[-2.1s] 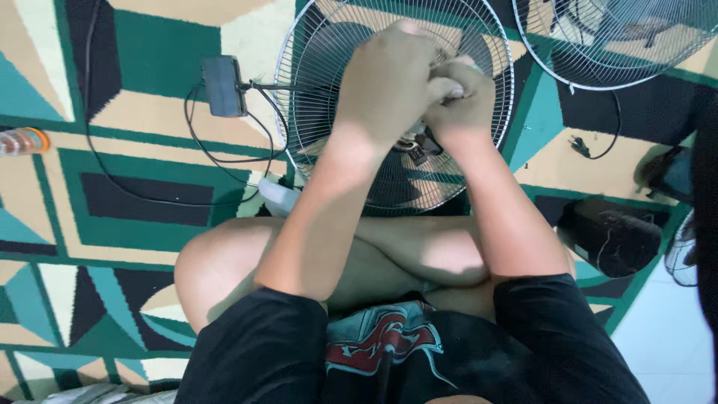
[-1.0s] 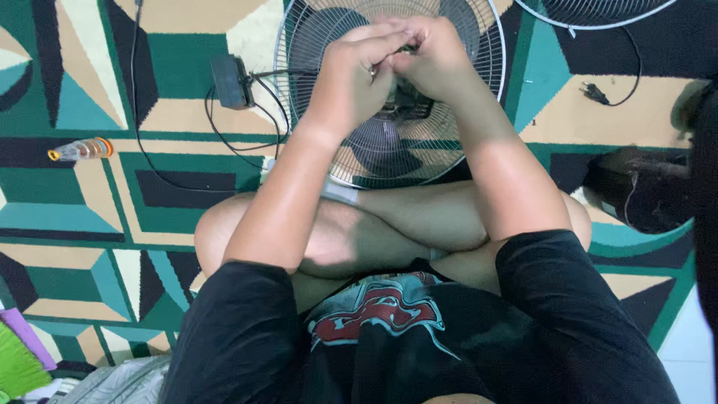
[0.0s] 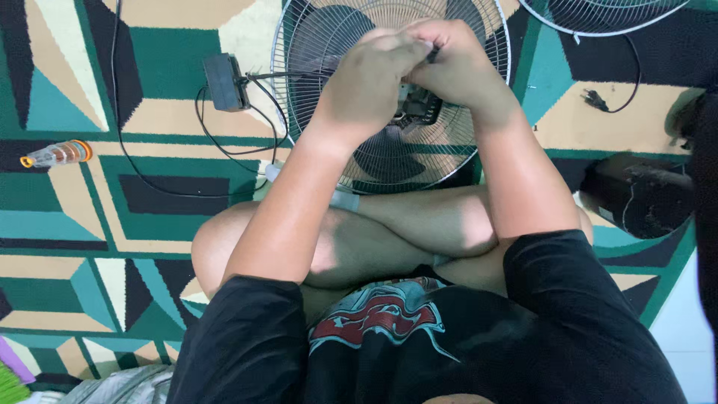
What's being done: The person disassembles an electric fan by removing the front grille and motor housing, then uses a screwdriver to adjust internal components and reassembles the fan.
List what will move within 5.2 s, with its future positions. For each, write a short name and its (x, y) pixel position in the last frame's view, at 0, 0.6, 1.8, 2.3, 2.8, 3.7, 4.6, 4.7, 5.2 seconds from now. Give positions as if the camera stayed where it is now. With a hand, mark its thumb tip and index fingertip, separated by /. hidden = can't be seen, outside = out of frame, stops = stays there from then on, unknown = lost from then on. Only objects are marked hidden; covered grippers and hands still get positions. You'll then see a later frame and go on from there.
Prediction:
orange-handled screwdriver: (403, 63) (399, 63) (407, 65) (460, 17) (526, 64) hidden (532, 93) stops
black plastic motor cover: (637, 195) (637, 195) (637, 195) (637, 195) (637, 195) (637, 195) (637, 195) (637, 195) (650, 162)
left hand: (404, 68)/(428, 41) (406, 70)/(410, 52) (416, 66)/(405, 45) (334, 33)/(319, 2) outside outside (341, 71)/(312, 24) (342, 71)/(312, 24) (341, 55)/(307, 23)
right hand: (399, 74)/(399, 52) (400, 81)/(398, 61) (405, 62)/(406, 51) (459, 12)/(457, 1) (513, 55)/(536, 47) (488, 46)/(484, 38) (665, 148)/outside (665, 167)/(700, 177) (640, 162)/(628, 153)

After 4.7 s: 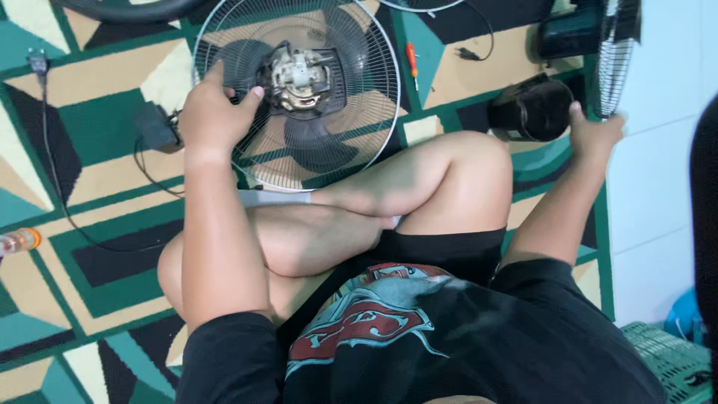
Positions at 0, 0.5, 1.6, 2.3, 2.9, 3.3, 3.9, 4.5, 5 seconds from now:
black plastic motor cover: (532, 109) (528, 93) (283, 59) (278, 50) (363, 19) (352, 34) (326, 27) (172, 111) (167, 121)
left hand: (258, 95)/(219, 61) (251, 80)/(213, 62) (294, 106)/(235, 23) (242, 48)/(283, 52) (213, 68)/(200, 73) (241, 97)/(216, 75) (262, 78)/(255, 48) (260, 70)/(262, 66) (254, 94)/(244, 64)
right hand: (569, 102)/(601, 103) (549, 105)/(537, 101) (376, 46)/(356, 29) (330, 95)/(346, 49) (426, 16)/outside (439, 35)/outside (451, 2)/outside (357, 94)/outside (344, 110)/(343, 11)

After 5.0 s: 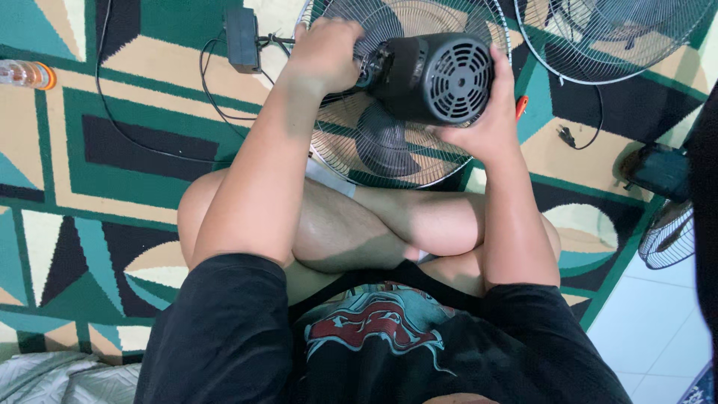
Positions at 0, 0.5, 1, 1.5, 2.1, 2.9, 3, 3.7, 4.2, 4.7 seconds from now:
black plastic motor cover: (438, 79) (441, 70) (437, 77) (439, 79) (423, 79) (411, 78) (409, 76) (405, 74) (411, 73) (426, 73)
left hand: (353, 66)/(360, 33) (371, 92)/(374, 45) (374, 63)/(370, 59) (371, 53)/(371, 54) (368, 50)/(366, 50) (355, 90)/(362, 41) (350, 99)/(359, 44) (359, 70)/(358, 38) (382, 102)/(397, 24) (426, 66)/(423, 36)
right hand: (435, 128)/(499, 47) (439, 117)/(510, 37) (440, 123)/(502, 42) (447, 131)/(501, 44) (432, 130)/(481, 44) (420, 126)/(468, 43) (413, 126)/(465, 42) (407, 118)/(453, 35) (401, 119)/(456, 41) (408, 118)/(474, 39)

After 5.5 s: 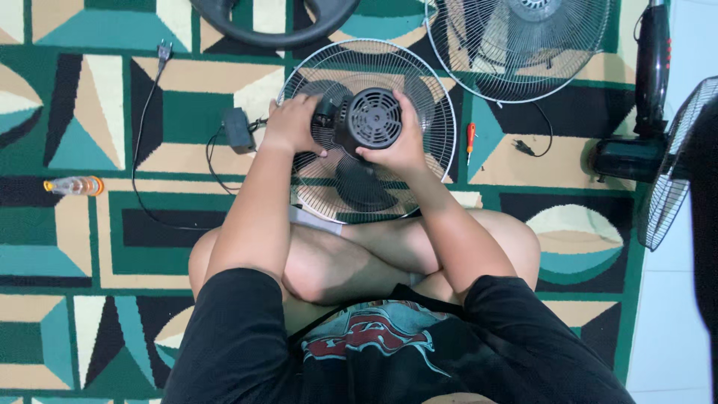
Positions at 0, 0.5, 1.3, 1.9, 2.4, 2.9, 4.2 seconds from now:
left hand: (325, 158)/(317, 94) (332, 156)/(288, 98) (365, 86)/(368, 84) (316, 156)/(311, 86) (316, 155)/(311, 84) (333, 166)/(303, 100) (336, 110)/(339, 103)
right hand: (361, 152)/(397, 92) (368, 148)/(391, 83) (366, 150)/(400, 87) (363, 145)/(408, 94) (362, 141)/(408, 90) (383, 145)/(397, 74) (362, 140)/(349, 99)

